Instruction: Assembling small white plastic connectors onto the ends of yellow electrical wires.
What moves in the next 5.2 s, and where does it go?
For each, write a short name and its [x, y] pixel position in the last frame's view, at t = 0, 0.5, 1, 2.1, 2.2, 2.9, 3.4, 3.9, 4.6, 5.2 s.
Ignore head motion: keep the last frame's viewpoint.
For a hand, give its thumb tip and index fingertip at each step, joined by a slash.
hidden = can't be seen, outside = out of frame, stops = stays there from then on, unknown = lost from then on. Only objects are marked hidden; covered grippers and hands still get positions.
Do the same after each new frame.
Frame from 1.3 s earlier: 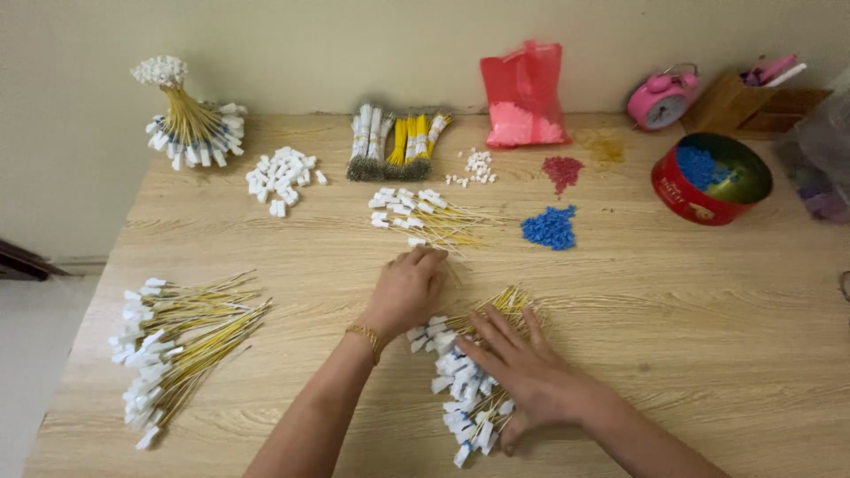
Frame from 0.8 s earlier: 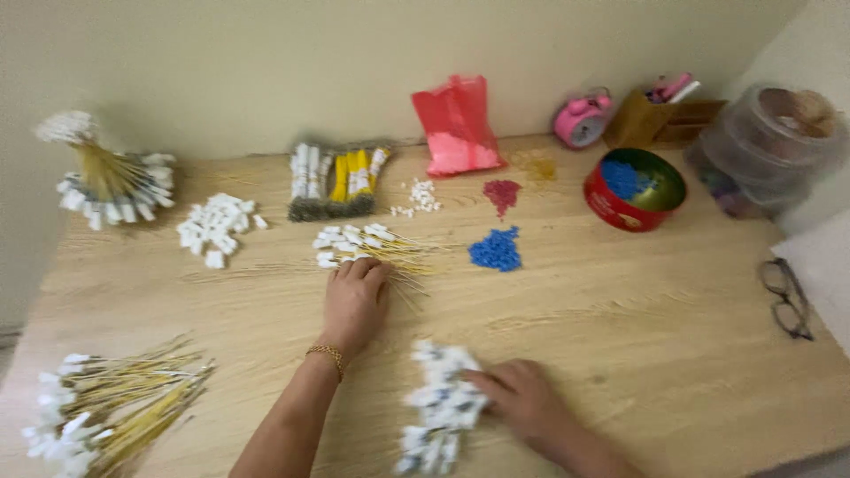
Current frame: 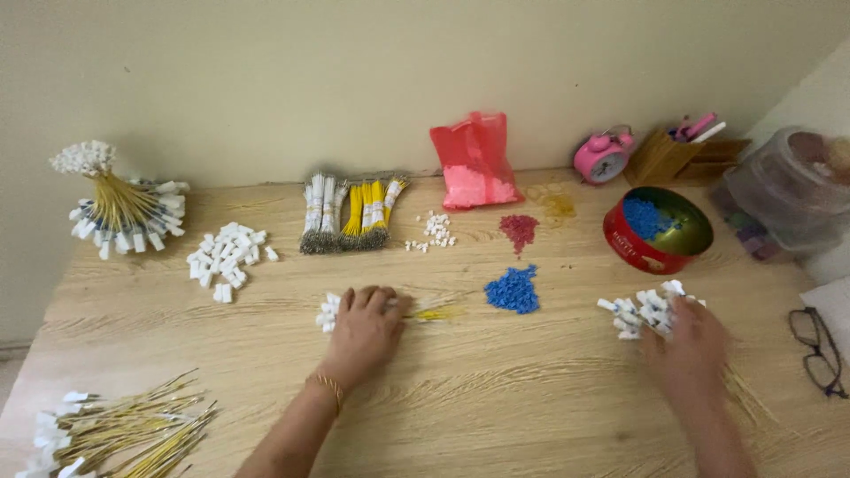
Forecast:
small bunch of yellow wires with white connectors: [385, 311] [396, 334] [388, 344] [374, 350] stops
yellow wire with white connector: hidden hidden hidden hidden hidden hidden [400, 369] [415, 377] [418, 391] [415, 430]
tiny blue plastic insert: hidden hidden hidden [513, 350] [515, 351] [480, 368] [431, 379] [406, 406] [404, 425] hidden
left hand: [404, 326]/[403, 303] [380, 363]/[368, 325] [379, 384]/[379, 364] [353, 386]/[351, 361] [350, 383]/[352, 371] [394, 390]/[370, 356] [390, 390]/[381, 384] [397, 423]/[406, 406] [404, 436]/[412, 422] [387, 387]/[375, 369]
right hand: [648, 328]/[675, 297] [540, 326]/[524, 314] [527, 361]/[518, 341] [510, 359]/[514, 354] [510, 358]/[513, 346] [486, 372]/[482, 360] [441, 383]/[434, 371] [415, 411]/[407, 399] [418, 447]/[407, 413] [511, 380]/[516, 372]

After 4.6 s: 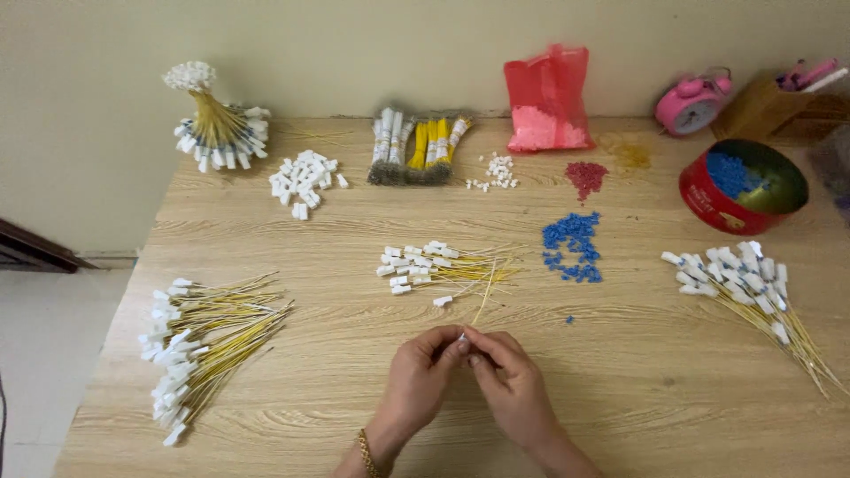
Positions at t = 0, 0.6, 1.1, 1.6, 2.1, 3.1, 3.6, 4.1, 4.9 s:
yellow wire with white connector: [478, 312] [470, 348] [470, 348] [470, 348] [470, 348] [470, 348] [470, 348] [470, 348] hidden
yellow wire with white connector: [467, 289] [470, 285] [480, 296] [472, 303] [479, 340] [468, 345] [468, 345] [468, 345] hidden
yellow wire with white connector: hidden hidden hidden hidden hidden [434, 287] [465, 304] [458, 298] [470, 312]
tiny blue plastic insert: [568, 319] [567, 317] [484, 321] [471, 327] [456, 343] hidden hidden hidden hidden
tiny blue plastic insert: hidden hidden hidden hidden hidden hidden hidden [578, 288] [474, 317]
left hand: [464, 345]/[472, 336] [448, 308]/[437, 291] [461, 329]/[465, 329] [463, 338]/[471, 334] [445, 345]/[443, 337] [415, 287]/[409, 280] [427, 307]/[433, 297] [429, 318]/[433, 300] [460, 330]/[467, 315]
right hand: [476, 357]/[469, 327] [566, 319]/[571, 313] [488, 324]/[484, 314] [477, 335]/[469, 321] [510, 322]/[506, 304] [566, 285]/[573, 281] [556, 284]/[568, 286] [576, 296]/[582, 289] [478, 326]/[476, 312]

